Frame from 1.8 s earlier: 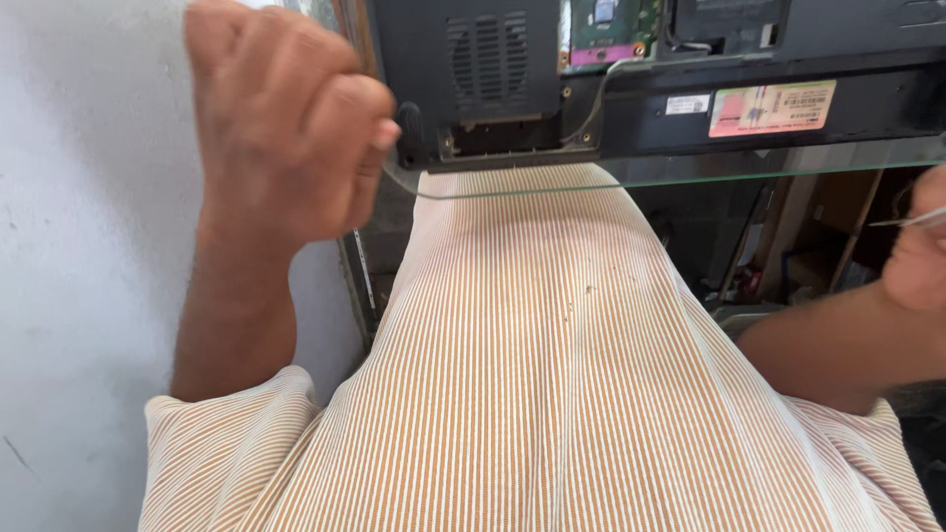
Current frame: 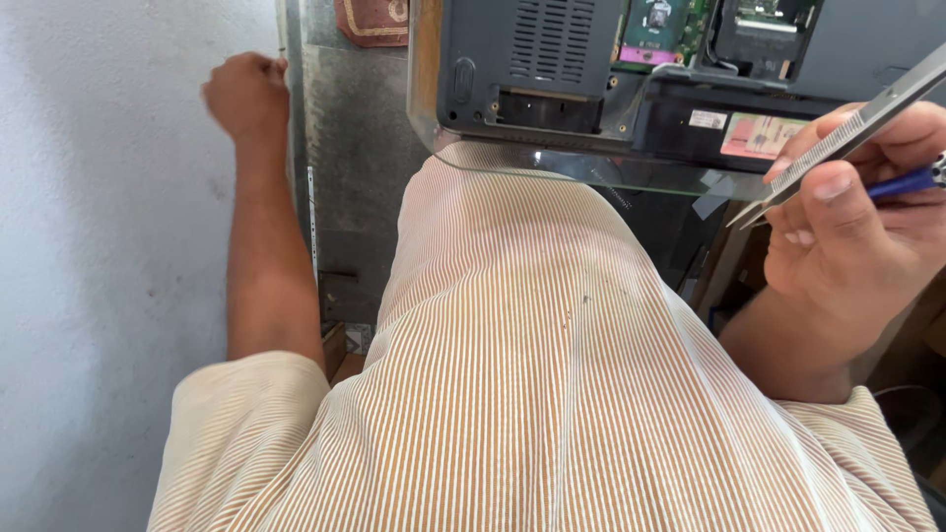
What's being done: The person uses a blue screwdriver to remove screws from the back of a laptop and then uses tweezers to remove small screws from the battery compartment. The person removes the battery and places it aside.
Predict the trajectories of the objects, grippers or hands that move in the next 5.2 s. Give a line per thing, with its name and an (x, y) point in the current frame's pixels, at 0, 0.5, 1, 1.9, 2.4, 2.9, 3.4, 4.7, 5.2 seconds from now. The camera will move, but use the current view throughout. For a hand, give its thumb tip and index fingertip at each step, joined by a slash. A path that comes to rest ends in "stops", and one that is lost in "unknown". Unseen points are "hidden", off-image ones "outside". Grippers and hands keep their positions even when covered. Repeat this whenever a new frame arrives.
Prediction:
metal tweezers: (848, 133) (860, 169) (894, 242) outside (780, 64) (900, 49) outside outside outside
blue screwdriver: (899, 185) hidden hidden outside outside outside outside stops
right hand: (829, 168)/(842, 147) (903, 167)/(874, 193) outside/(919, 263) outside outside outside outside outside outside

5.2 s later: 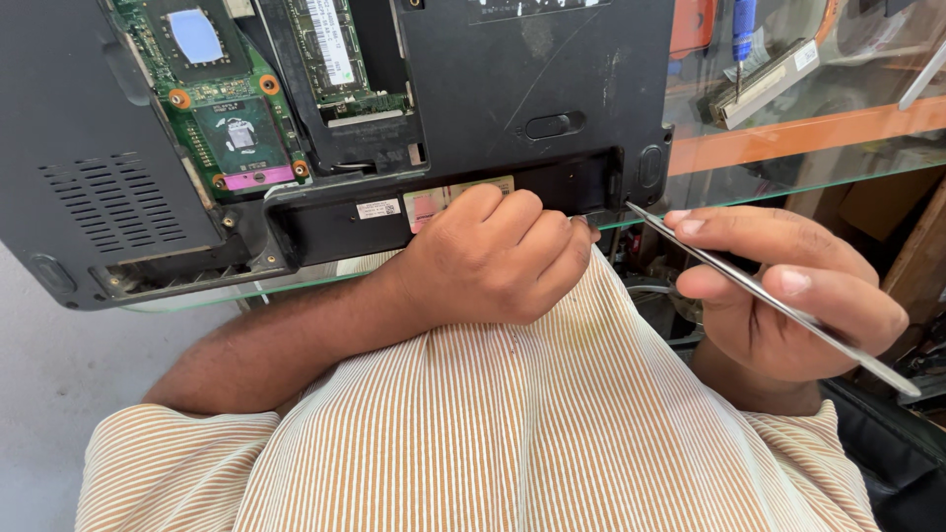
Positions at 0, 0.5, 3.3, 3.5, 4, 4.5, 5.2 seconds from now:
metal tweezers: (754, 287) (751, 295) hidden outside outside outside outside
left hand: (575, 224)/(550, 233) (580, 222)/(545, 239) (568, 230)/(577, 207) (490, 109)/(520, 40) outside outside outside

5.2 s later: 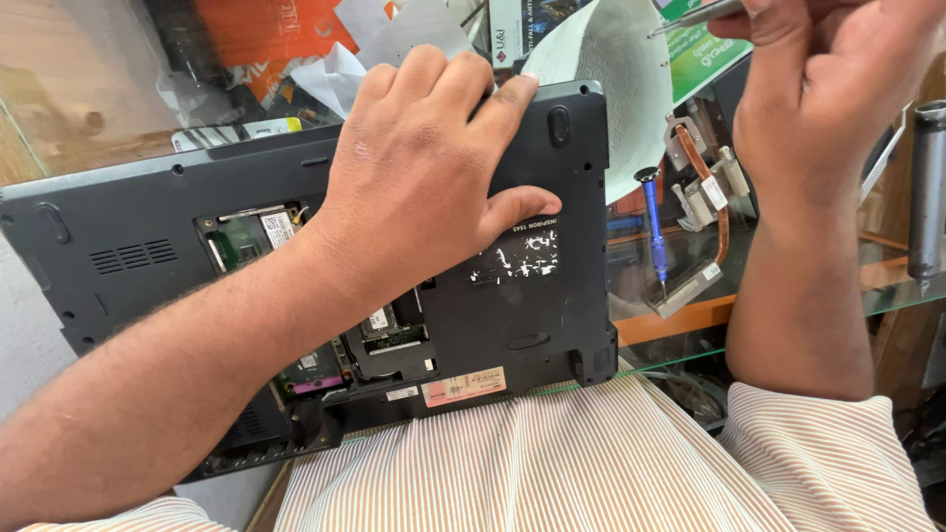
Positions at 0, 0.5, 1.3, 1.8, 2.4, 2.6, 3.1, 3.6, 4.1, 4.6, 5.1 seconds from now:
metal tweezers: (709, 12) (730, 62) (580, 65) (557, 97) (585, 76) (564, 81) (535, 116) (523, 108) (519, 98) (500, 78) (524, 79)
left hand: (549, 214)/(520, 75) (453, 216)/(425, 97) (424, 190)/(376, 109) (414, 190)/(393, 102) (410, 193)/(397, 100) (411, 194)/(398, 101) (413, 191)/(397, 97) (416, 194)/(392, 99) (421, 190)/(395, 96) (446, 133)/(454, 72) (484, 121)/(493, 76)
right hand: (786, 19)/outside (725, 70)/(737, 23) (520, 89)/(576, 20) (507, 107)/(543, 62) (513, 81)/(571, 40) (496, 100)/(539, 59) (483, 119)/(518, 87) (505, 99)/(631, 20) (508, 116)/(554, 41) (526, 82)/outside (561, 98)/(604, 26)

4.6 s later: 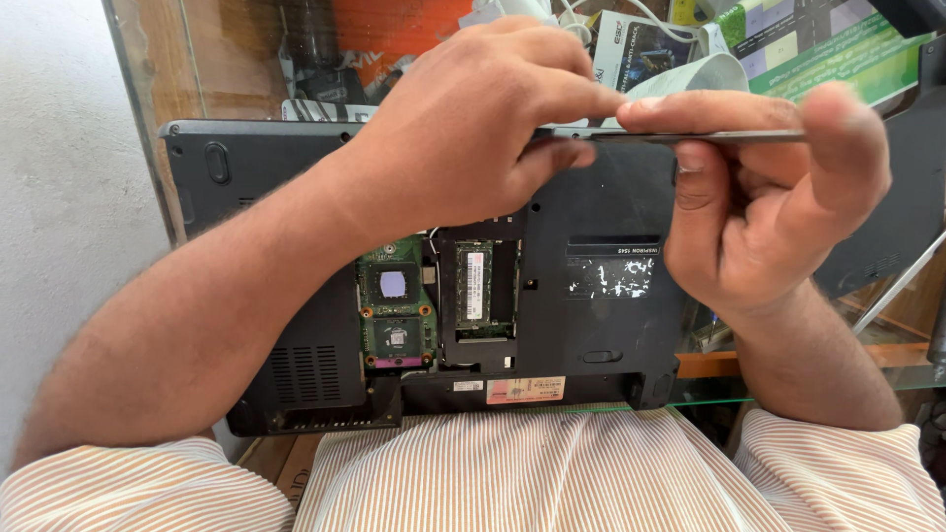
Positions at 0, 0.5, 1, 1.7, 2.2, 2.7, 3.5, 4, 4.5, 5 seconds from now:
metal tweezers: (687, 136) (689, 139) (694, 133) (700, 151) (717, 139) (742, 119) (798, 112) (846, 102) (890, 94) (647, 264)
left hand: (581, 165)/(609, 115) (630, 163)/(653, 128) (642, 168)/(682, 119) (649, 169)/(658, 133) (607, 144)/(649, 136) (633, 138)/(607, 120) (619, 158)/(612, 124) (737, 130)/(735, 108) (565, 85)/(561, 44) (476, 242)/(486, 115)
right hand: (692, 142)/(802, 68) (715, 161)/(787, 114) (719, 139)/(803, 97) (683, 143)/(835, 91) (689, 149)/(867, 93) (662, 137)/(913, 96) (793, 111)/(827, 94) outside (939, 110)/(935, 101) (631, 254)/(747, 261)

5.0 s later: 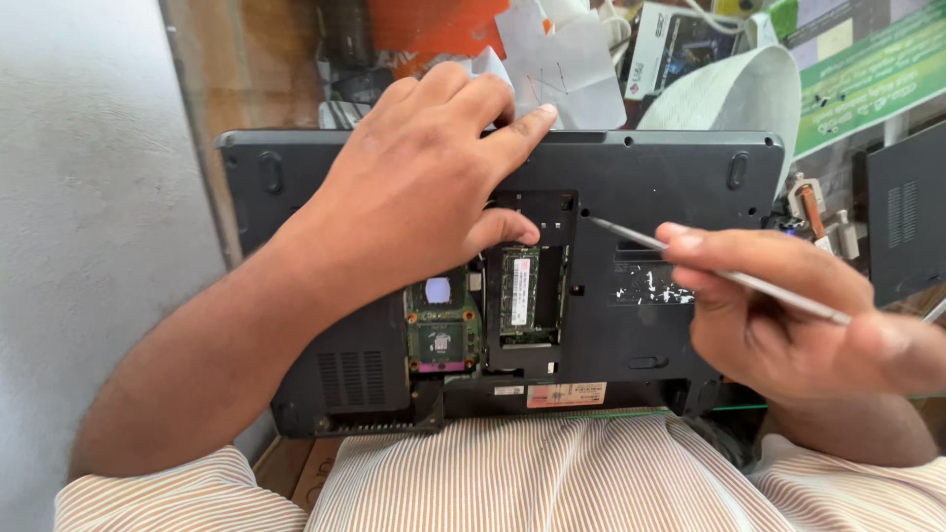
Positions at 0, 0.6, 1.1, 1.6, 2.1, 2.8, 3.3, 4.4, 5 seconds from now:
metal tweezers: (721, 272) (673, 284) (704, 275) (696, 263) hidden hidden (665, 260) hidden hidden
left hand: (528, 244)/(543, 114) (517, 253)/(538, 116) (518, 254)/(535, 116) (554, 248)/(575, 135) (654, 247)/(678, 209) (592, 210)/(635, 193) (615, 267)/(657, 204) (803, 150)/(798, 108) unknown
right hand: (695, 258)/(855, 275) (626, 300)/(711, 307) (665, 285)/(718, 276) (706, 301)/(781, 298) (667, 245)/(710, 239) (637, 237)/(682, 232) (646, 232)/(716, 226) unknown

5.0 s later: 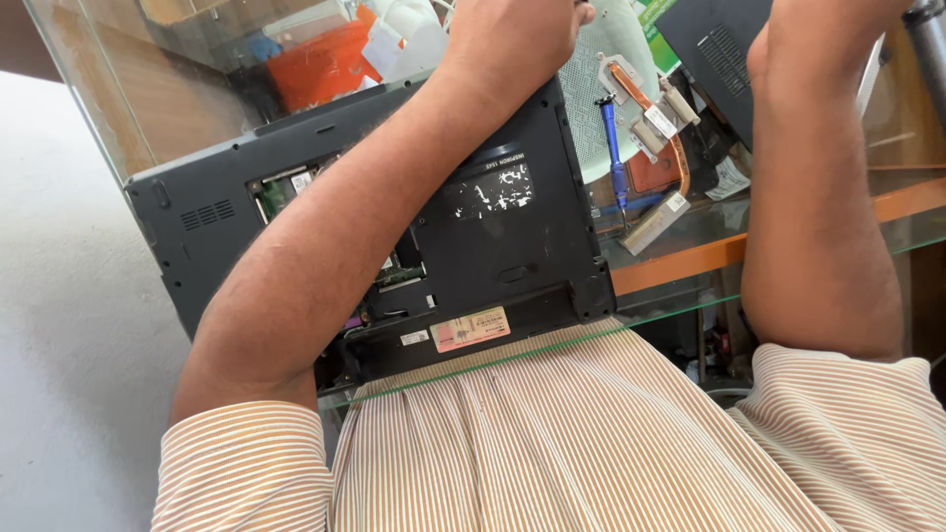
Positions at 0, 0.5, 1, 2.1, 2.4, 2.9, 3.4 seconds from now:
metal tweezers: hidden (699, 14) (682, 127) (608, 75) (618, 52) (626, 46) (633, 57)

